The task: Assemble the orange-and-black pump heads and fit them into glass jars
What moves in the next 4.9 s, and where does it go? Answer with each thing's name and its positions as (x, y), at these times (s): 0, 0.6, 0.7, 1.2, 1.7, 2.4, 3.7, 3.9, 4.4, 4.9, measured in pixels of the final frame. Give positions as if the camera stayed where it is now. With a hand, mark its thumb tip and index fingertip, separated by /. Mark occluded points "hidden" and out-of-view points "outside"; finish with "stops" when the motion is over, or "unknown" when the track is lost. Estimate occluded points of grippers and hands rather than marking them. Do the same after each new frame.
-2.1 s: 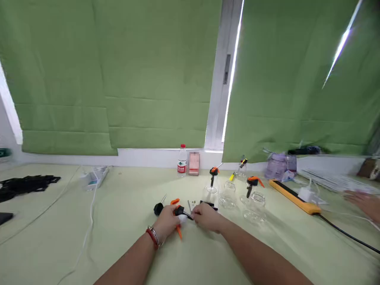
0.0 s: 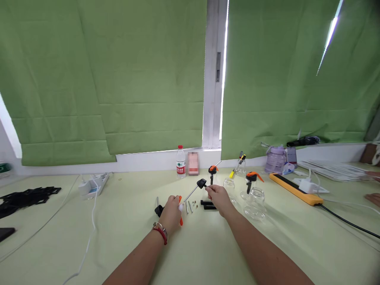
black pump head with metal spout: (201, 183) (201, 185) (202, 184) (184, 196) (167, 205) (159, 211) (150, 212) (146, 213) stops
orange-and-black pump head: (252, 177) (252, 177) (252, 177) (252, 177) (252, 177) (252, 177) (245, 161) (205, 199) (174, 212) (175, 211)
clear glass jar: (248, 192) (248, 192) (248, 192) (248, 192) (248, 192) hidden (237, 171) (202, 226) (173, 244) (176, 239)
black plastic pump tube: (249, 188) (249, 188) (249, 188) (249, 188) (249, 188) hidden hidden (201, 218) (173, 244) (176, 237)
left hand: (181, 204)/(183, 203) (179, 208)/(184, 206) (180, 209)/(184, 204) (193, 198)/(186, 182) (171, 209)/(173, 205) (158, 206)/(159, 197) (162, 209)/(160, 200) (185, 225)/(183, 196) (183, 218)/(182, 212) (184, 212)/(182, 218)
right hand: (207, 187)/(205, 192) (207, 188)/(205, 192) (207, 188)/(205, 192) (194, 200)/(187, 199) (186, 209)/(179, 201) (230, 183)/(230, 180) (241, 166)/(240, 156) (203, 205)/(200, 191) (204, 193)/(206, 204) (200, 201)/(205, 214)

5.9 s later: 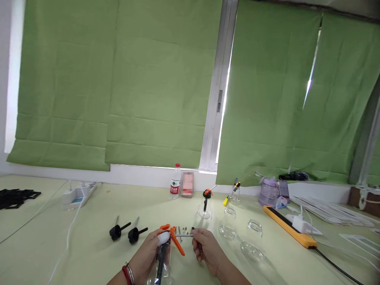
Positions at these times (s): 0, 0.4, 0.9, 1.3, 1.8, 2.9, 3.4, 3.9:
orange-and-black pump head: (165, 233) (165, 233) (165, 232) (154, 225) (153, 224) (159, 238) stops
clear glass jar: (160, 269) (160, 269) (159, 270) (154, 257) (154, 257) (183, 235) (186, 241) (182, 245)
black plastic pump tube: (160, 268) (160, 268) (159, 270) (152, 254) (153, 255) (178, 237) (180, 241) (177, 244)
left hand: (171, 233)/(170, 238) (171, 232)/(169, 238) (171, 233)/(169, 239) (158, 219)/(159, 229) (159, 219)/(160, 226) (164, 222)/(160, 240) (166, 222)/(162, 237) (166, 223)/(160, 236)
right hand: (192, 229)/(193, 239) (192, 229)/(192, 239) (192, 233)/(194, 235) (193, 242)/(191, 245) (188, 236)/(188, 237) (192, 246)/(189, 218) (194, 230)/(187, 221) (186, 240)/(183, 230)

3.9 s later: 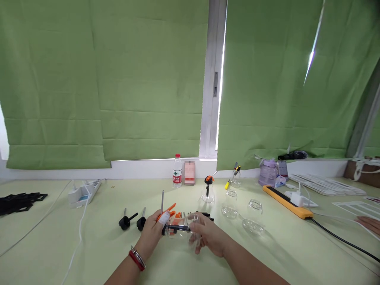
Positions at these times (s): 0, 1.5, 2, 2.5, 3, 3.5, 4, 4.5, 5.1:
orange-and-black pump head: (164, 226) (163, 223) (169, 230) (170, 231) (175, 223) (173, 226) (178, 232) stops
clear glass jar: (186, 229) (241, 220) (234, 215) (243, 218) stops
black plastic pump tube: (182, 228) (182, 220) (189, 232) (191, 233) (193, 222) (190, 227) (192, 231) stops
left hand: (170, 210)/(165, 223) (168, 212)/(163, 223) (175, 213)/(171, 228) (177, 214)/(173, 230) (176, 224)/(174, 206) (186, 227)/(181, 231) (186, 234)/(179, 240) stops
right hand: (190, 224)/(187, 215) (240, 234)/(251, 215) (226, 227)/(222, 216) (215, 241)/(207, 223) (201, 220)/(200, 226) (195, 229)/(194, 234) (197, 232)/(193, 237) (197, 233)/(190, 228) (197, 233)/(191, 228)

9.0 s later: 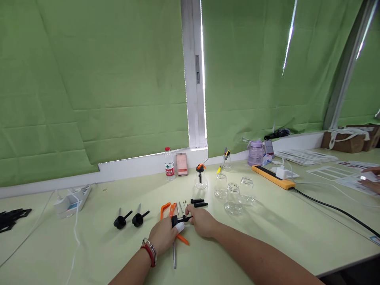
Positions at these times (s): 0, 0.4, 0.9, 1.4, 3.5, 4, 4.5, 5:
orange-and-black pump head: (175, 222) (176, 221) (176, 221) (176, 221) hidden (175, 232) (175, 229) (175, 226)
black plastic pump tube: (187, 219) (187, 219) (188, 219) (188, 218) (197, 210) (198, 210) (200, 210) (201, 210)
right hand: (193, 220)/(187, 215) (192, 221)/(186, 217) (193, 221)/(187, 216) (193, 221)/(187, 216) (198, 211)/(199, 210) (190, 222)/(188, 224) (188, 218)/(185, 209) (186, 234)/(188, 239)

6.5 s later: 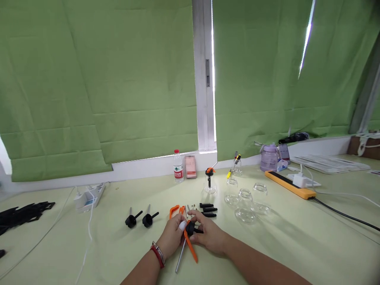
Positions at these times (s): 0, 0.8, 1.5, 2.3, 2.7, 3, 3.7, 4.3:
orange-and-black pump head: (190, 228) (199, 226) stops
left hand: (188, 221)/(186, 225) (181, 222)/(185, 223) (185, 222)/(189, 213) (184, 217)/(184, 212) (181, 217)/(182, 216) (182, 220)/(182, 224) (180, 222)/(177, 219) (177, 220)/(176, 209)
right hand: (192, 243)/(188, 218) (199, 236)/(200, 223) (198, 238)/(200, 224) stops

